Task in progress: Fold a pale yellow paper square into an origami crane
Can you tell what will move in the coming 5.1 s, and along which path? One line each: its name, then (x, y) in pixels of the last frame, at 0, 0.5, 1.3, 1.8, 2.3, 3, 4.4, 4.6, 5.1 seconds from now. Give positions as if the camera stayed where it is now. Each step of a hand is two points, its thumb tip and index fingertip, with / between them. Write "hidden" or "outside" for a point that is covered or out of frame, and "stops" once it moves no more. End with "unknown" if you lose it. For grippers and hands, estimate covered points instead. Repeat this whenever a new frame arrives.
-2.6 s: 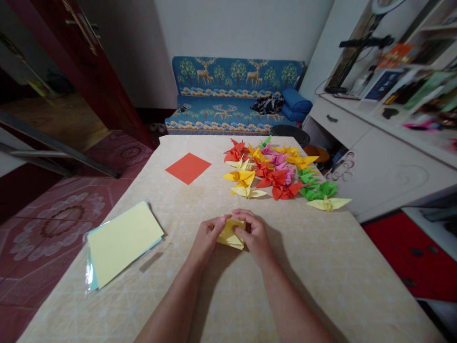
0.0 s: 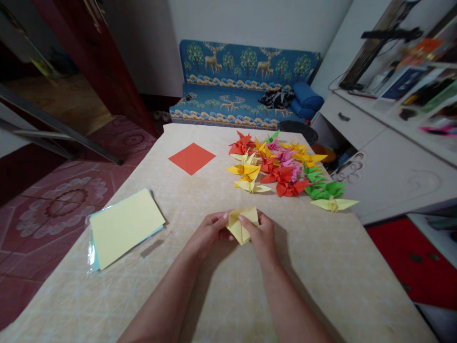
pale yellow partly folded origami paper: (242, 225) (243, 231) (242, 230) (240, 232) (241, 232) (240, 233) (242, 236) stops
left hand: (232, 214)/(241, 220) (238, 219)/(244, 221) (240, 221)/(243, 216) (235, 221)/(239, 217) (234, 226)/(240, 218) (234, 226)/(239, 221) (235, 227)/(236, 237) stops
right hand: (243, 217)/(243, 215) (242, 223)/(243, 221) (242, 221)/(241, 219) (241, 223)/(241, 221) (241, 224)/(242, 221) (242, 225)/(241, 223) (245, 216)/(242, 215) (255, 209)/(249, 214) (241, 218)/(241, 221)

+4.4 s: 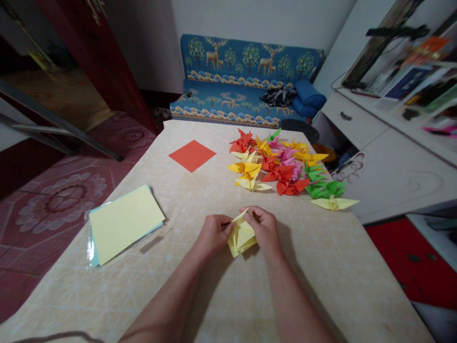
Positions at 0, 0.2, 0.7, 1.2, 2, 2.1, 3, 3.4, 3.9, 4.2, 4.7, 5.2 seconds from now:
pale yellow partly folded origami paper: (241, 233) (243, 235) (242, 237) (235, 214) (230, 206) (230, 206) (232, 217) (227, 224) (229, 229) (231, 227) (226, 225) (226, 223)
left hand: (235, 225)/(236, 234) (237, 227)/(238, 234) (237, 227)/(237, 236) (226, 210)/(227, 206) (222, 207)/(218, 212) (222, 207)/(217, 212) (226, 213)/(226, 209) (231, 216)/(232, 210) (236, 222)/(236, 215) (233, 219)/(235, 220) (234, 217)/(233, 215) (231, 215)/(231, 216)
right hand: (245, 214)/(241, 213) (255, 207)/(249, 212) (241, 215)/(240, 219) (242, 213)/(258, 199) (233, 214)/(233, 217) (235, 213)/(235, 219) (243, 213)/(241, 214) (237, 219)/(238, 224) (241, 219)/(237, 219) (247, 212)/(240, 215) (239, 214)/(236, 213) (236, 216)/(235, 215)

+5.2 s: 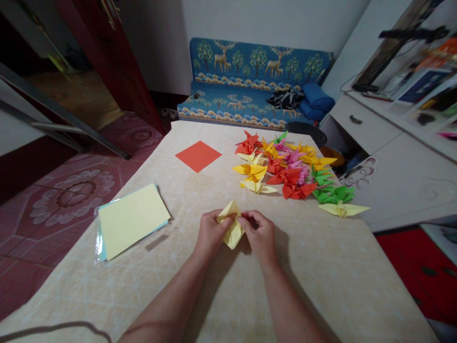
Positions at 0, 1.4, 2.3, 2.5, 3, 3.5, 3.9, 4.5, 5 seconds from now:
pale yellow partly folded origami paper: (231, 225) (236, 232) (238, 239) (239, 240) (232, 222) (229, 218) (229, 219) (226, 217) (234, 226)
left hand: (236, 217)/(236, 218) (246, 228)/(242, 228) (248, 235)/(240, 240) (250, 237)/(240, 241) (237, 214)/(234, 217) (235, 212)/(234, 214) (235, 212)/(233, 212) (233, 209)/(232, 212) (237, 218)/(239, 223)
right hand: (242, 218)/(240, 217) (245, 220)/(246, 230) (248, 216)/(245, 220) (251, 213)/(248, 220) (247, 215)/(245, 218) (243, 215)/(242, 228) (238, 218)/(238, 224) (237, 231)/(234, 226) (248, 217)/(248, 223)

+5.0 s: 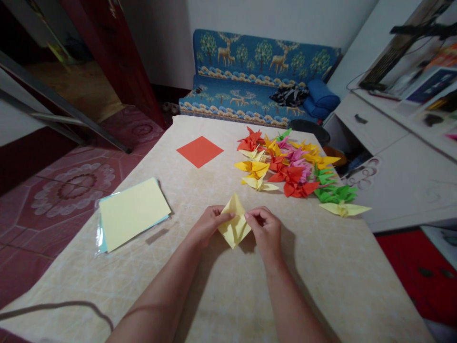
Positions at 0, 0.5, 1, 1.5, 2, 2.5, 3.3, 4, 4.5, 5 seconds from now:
pale yellow partly folded origami paper: (234, 222) (235, 221) (233, 221) (233, 223) (232, 225) (232, 225) (233, 228) (235, 229) (235, 230) (239, 235)
left hand: (238, 215)/(240, 219) (236, 210)/(241, 219) (238, 214)/(237, 220) (241, 218)/(238, 220) (242, 217)/(237, 220) (242, 218)/(238, 222) (239, 220)/(238, 225) (241, 226)/(239, 228) (246, 226)/(236, 231) (247, 231)/(238, 236)
right hand: (248, 214)/(248, 220) (249, 215)/(250, 222) (247, 216)/(245, 217) (246, 216)/(245, 217) (244, 216)/(243, 217) (242, 219)/(242, 220) (241, 220)/(245, 225) (243, 223)/(245, 226) (243, 220)/(246, 224) (248, 213)/(246, 216)

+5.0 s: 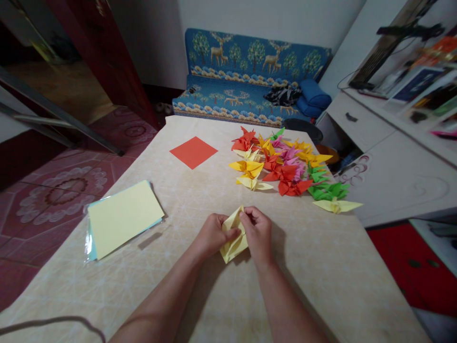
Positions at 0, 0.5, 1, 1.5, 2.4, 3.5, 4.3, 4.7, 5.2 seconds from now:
left hand: (242, 231)/(234, 237) (245, 234)/(238, 240) (231, 208)/(240, 227) (232, 210)/(239, 228) (236, 212)/(237, 227) (241, 221)/(246, 225) (238, 213)/(238, 226) (242, 222)/(241, 230) (246, 225)/(242, 240)
right hand: (243, 214)/(241, 217) (249, 209)/(250, 222) (244, 212)/(244, 215) (245, 212)/(245, 217) (242, 214)/(243, 218) (247, 213)/(247, 218) (243, 214)/(245, 221) (236, 217)/(239, 220) (245, 215)/(245, 226)

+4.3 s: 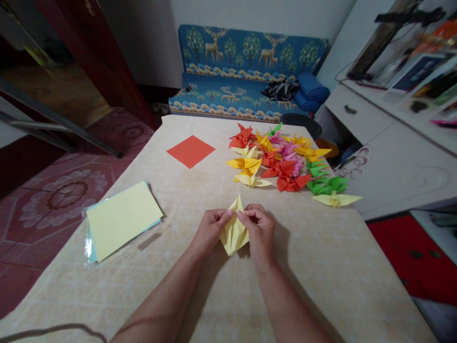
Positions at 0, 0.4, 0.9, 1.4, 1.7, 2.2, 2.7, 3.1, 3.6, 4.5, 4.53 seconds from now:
pale yellow partly folded origami paper: (235, 228) (235, 232) (239, 239) (236, 234) (237, 235) (235, 239) (234, 227) (221, 211) (222, 212) (225, 217) (226, 218)
left hand: (237, 211)/(237, 223) (241, 219)/(240, 227) (245, 223)/(241, 237) (240, 217)/(239, 230) (241, 218)/(242, 229) (244, 225)/(241, 235) (238, 216)/(236, 224) (218, 202)/(219, 204) (220, 203)/(221, 203) (228, 209)/(221, 203) (229, 209)/(222, 204)
right hand: (242, 212)/(243, 218) (234, 215)/(237, 218) (243, 212)/(244, 224) (250, 206)/(245, 206) (246, 209)/(243, 210) (248, 207)/(245, 213) (252, 206)/(250, 208) (237, 212)/(232, 216) (232, 215)/(232, 225) (232, 215)/(243, 207) (233, 214)/(243, 205)

